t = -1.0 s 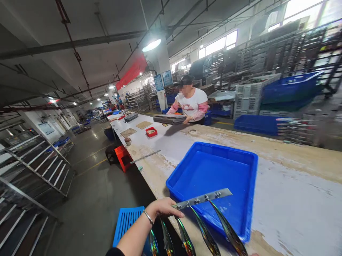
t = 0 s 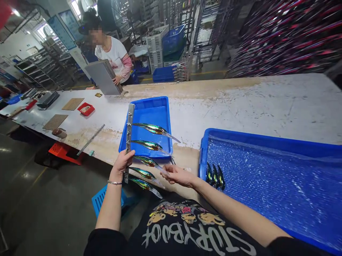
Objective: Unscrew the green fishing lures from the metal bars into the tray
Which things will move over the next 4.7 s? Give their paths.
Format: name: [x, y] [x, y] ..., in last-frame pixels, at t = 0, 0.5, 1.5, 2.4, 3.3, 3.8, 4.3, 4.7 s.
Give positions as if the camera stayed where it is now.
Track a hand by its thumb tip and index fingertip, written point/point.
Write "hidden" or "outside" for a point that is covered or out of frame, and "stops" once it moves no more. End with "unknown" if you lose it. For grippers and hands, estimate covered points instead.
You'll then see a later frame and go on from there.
metal bar with screw clamps: [129, 144] [134, 146] [130, 147] [126, 118] [98, 122] [117, 160] [134, 167] [144, 167]
metal T-handle socket wrench: [173, 161] [173, 161] [173, 161] [173, 161] [173, 164] [172, 167] [178, 169] [174, 166]
green fishing lure: [155, 129] [160, 125] [151, 121] [145, 95] [105, 94] [135, 124] [146, 145] [156, 145]
green fishing lure: [151, 145] [156, 142] [150, 137] [143, 108] [115, 109] [136, 141] [142, 158] [153, 159]
green fishing lure: [148, 161] [152, 159] [150, 155] [141, 121] [125, 121] [140, 156] [141, 172] [149, 169]
green fishing lure: [146, 174] [151, 174] [151, 170] [141, 134] [131, 130] [139, 171] hidden hidden
green fishing lure: [143, 184] [148, 187] [152, 185] [139, 144] [137, 136] [142, 183] hidden hidden
left hand: [135, 151]/[129, 156] [141, 149]/[135, 154] [138, 148]/[132, 154] [133, 114]/[127, 120] [109, 124]/[111, 123] [125, 157]/[125, 157] [138, 176]/[139, 178] [145, 177]/[147, 177]
right hand: [161, 175]/[164, 176] [167, 183]/[164, 181] [167, 190]/[166, 190] [152, 143]/[152, 144] [179, 173]/[173, 172] [175, 173]/[172, 171] [171, 162]/[171, 165] [168, 159]/[168, 163]

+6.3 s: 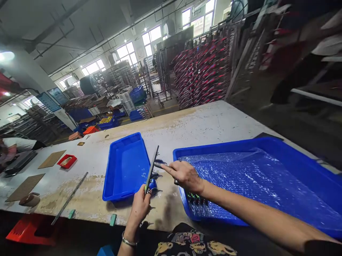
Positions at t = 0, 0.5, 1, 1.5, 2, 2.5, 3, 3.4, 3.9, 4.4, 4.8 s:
metal bar with screw clamps: [149, 181] [158, 162] [183, 160] [223, 163] [235, 151] [242, 148] [238, 146] [243, 153] [240, 146] [243, 151] [239, 148]
metal T-handle socket wrench: [167, 169] [184, 174] [214, 173] [309, 179] [305, 157] [306, 157] [288, 176] [292, 170] [279, 174] [288, 168] [284, 174]
green fishing lure: [159, 161] [170, 140] [201, 132] [241, 129] [258, 135] [267, 130] [257, 122] [271, 129] [253, 120] [266, 128] [253, 123]
green fishing lure: [156, 176] [167, 153] [195, 143] [233, 140] [249, 144] [260, 138] [252, 133] [261, 142] [250, 132] [257, 140] [250, 136]
green fishing lure: [153, 192] [168, 163] [192, 151] [234, 150] [245, 150] [257, 150] [256, 145] [262, 157] [256, 144] [259, 153] [257, 148]
green fishing lure: hidden [163, 175] hidden hidden hidden hidden [254, 157] [250, 172] [257, 157] [250, 168] [257, 162]
green fishing lure: hidden [162, 185] hidden hidden hidden hidden [249, 172] [248, 185] [258, 173] [250, 181] [259, 177]
left hand: [151, 191]/[150, 195] [161, 171]/[161, 173] [187, 166]/[187, 166] [231, 169]/[230, 171] [240, 157]/[237, 161] [248, 158]/[245, 162] [244, 149]/[247, 159] [251, 149]/[249, 161] [248, 148]/[248, 157] [249, 148]/[249, 159] [244, 149]/[247, 158]
right hand: [168, 176]/[162, 168] [181, 169]/[180, 173] [209, 170]/[204, 173] [276, 172]/[267, 175] [282, 163]/[269, 154] [289, 157]/[270, 159] [271, 174]/[283, 182] [274, 180]/[256, 171] [267, 172]/[261, 172] [276, 178]/[260, 168] [270, 174]/[268, 174]

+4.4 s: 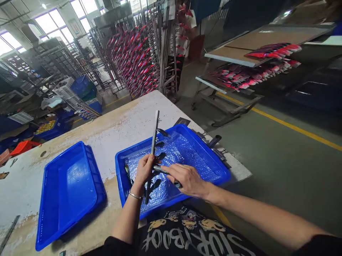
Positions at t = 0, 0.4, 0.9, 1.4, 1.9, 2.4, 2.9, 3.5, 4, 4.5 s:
metal bar with screw clamps: [152, 156] [148, 156] [143, 154] [142, 152] [146, 159] [139, 152] [133, 152] [134, 153] [130, 154] [136, 158]
metal T-handle socket wrench: [168, 174] [169, 175] [173, 181] [166, 182] [167, 182] [164, 181] [172, 186] [164, 191] [168, 189] [163, 203]
green fishing lure: [164, 133] [155, 130] [148, 128] [147, 126] [151, 132] [142, 126] [134, 126] [132, 127] [126, 128] [133, 131]
green fishing lure: [160, 144] [154, 142] [149, 140] [148, 137] [151, 143] [143, 138] [138, 138] [137, 138] [132, 139] [138, 143]
green fishing lure: [161, 156] [159, 152] [153, 150] [155, 148] [157, 155] [151, 149] [146, 147] [146, 148] [141, 148] [145, 152]
green fishing lure: [156, 172] [159, 166] [155, 165] [156, 161] [157, 172] [153, 163] [149, 164] [150, 166] [146, 164] [148, 170]
green fishing lure: [156, 185] [159, 181] [156, 180] [159, 171] [159, 189] [158, 173] [155, 174] [157, 178] [154, 175] [153, 185]
left hand: [154, 155]/[157, 162] [149, 158]/[155, 162] [143, 155]/[149, 157] [142, 156]/[149, 158] [145, 149]/[150, 155] [139, 153]/[146, 156] [132, 151]/[139, 153] [133, 148]/[139, 150] [127, 150]/[134, 152] [132, 150]/[140, 153]
right hand: [168, 178]/[161, 171] [170, 170]/[167, 172] [171, 175]/[172, 179] [164, 179]/[165, 181] [166, 182]/[163, 181] [164, 176]/[163, 181] [171, 181]/[174, 186] [165, 193]/[164, 193] [170, 184]/[171, 187] [171, 202]/[161, 199]

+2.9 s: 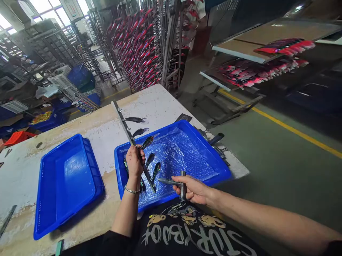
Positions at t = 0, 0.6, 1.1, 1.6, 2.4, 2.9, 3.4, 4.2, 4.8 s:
metal bar with screw clamps: [134, 146] [135, 148] [130, 149] [137, 154] outside outside [72, 246] outside outside
metal T-handle socket wrench: [175, 183] [167, 187] [171, 186] [172, 191] [131, 196] [116, 202] stops
green fishing lure: [135, 119] [133, 121] [127, 122] [134, 125] outside [17, 238] [100, 196] [120, 206] hidden
green fishing lure: [139, 132] [139, 133] [133, 133] [139, 138] [29, 212] [44, 239] [96, 223] [98, 233] [106, 224]
green fishing lure: [148, 142] [147, 143] [142, 143] [146, 147] [48, 230] outside [89, 253] outside outside
green fishing lure: [150, 159] [151, 161] [147, 160] [148, 166] outside outside outside outside outside
green fishing lure: [157, 170] [158, 174] [155, 170] [154, 181] outside outside outside outside outside
left hand: [133, 146]/[140, 148] [134, 142]/[140, 145] [127, 145]/[134, 147] [133, 145]/[141, 148] outside outside [66, 255]/outside outside outside
right hand: [171, 177]/[174, 181] [165, 188]/[164, 188] [169, 179]/[171, 183] [170, 197]/[161, 194] [136, 209]/[127, 208] unknown

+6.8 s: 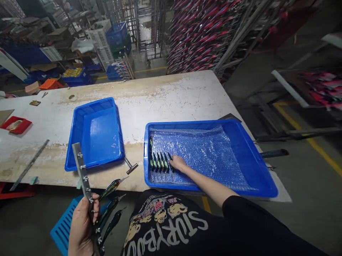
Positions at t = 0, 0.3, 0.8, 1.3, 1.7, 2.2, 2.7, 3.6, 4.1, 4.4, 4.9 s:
metal bar with screw clamps: [88, 198] [82, 196] [111, 172] [118, 157] [141, 142] [149, 121] [152, 136] [101, 144] [95, 151] [92, 154] [87, 159]
green fishing lure: [111, 188] [109, 185] [129, 181] [149, 171] hidden hidden hidden [181, 167] [180, 165] [180, 164] [179, 163]
green fishing lure: [110, 207] [109, 204] [121, 197] [131, 188] [154, 177] [170, 168] [190, 160] [173, 163] stops
green fishing lure: [114, 221] [114, 219] [124, 208] [128, 202] [151, 195] [154, 190] [157, 185] [137, 178] [134, 181] [132, 183] [131, 185]
left hand: [89, 197]/[96, 197] [82, 195]/[92, 196] [106, 175]/[117, 177] [113, 159]/[124, 166] [138, 143]/[148, 153] [159, 151]/[157, 150] [147, 155]/[146, 162] [111, 165]/[114, 167] [105, 170]/[108, 171] [103, 172]/[106, 173] [100, 177]/[103, 178]
right hand: [169, 160]/[172, 160] [169, 162]/[171, 162] [125, 184]/[117, 182] [140, 172]/[140, 172] [143, 175]/[143, 176] [159, 163]/[161, 163] [172, 156]/[174, 159] [169, 154]/[171, 156] [170, 154]/[173, 153] [175, 150]/[180, 150] [178, 158]/[177, 157]

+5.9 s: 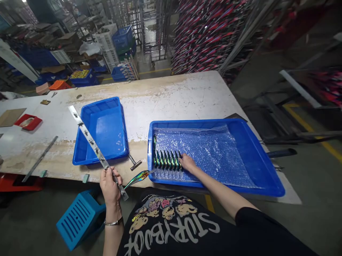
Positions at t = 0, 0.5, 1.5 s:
metal bar with screw clamps: [99, 153] [119, 149] [108, 158]
green fishing lure: [140, 176] [151, 183] hidden
left hand: [110, 168]/[112, 169] [124, 161]/[128, 163] [114, 172]/[115, 173]
right hand: [179, 156]/[180, 154] [144, 187]/[143, 188] unknown

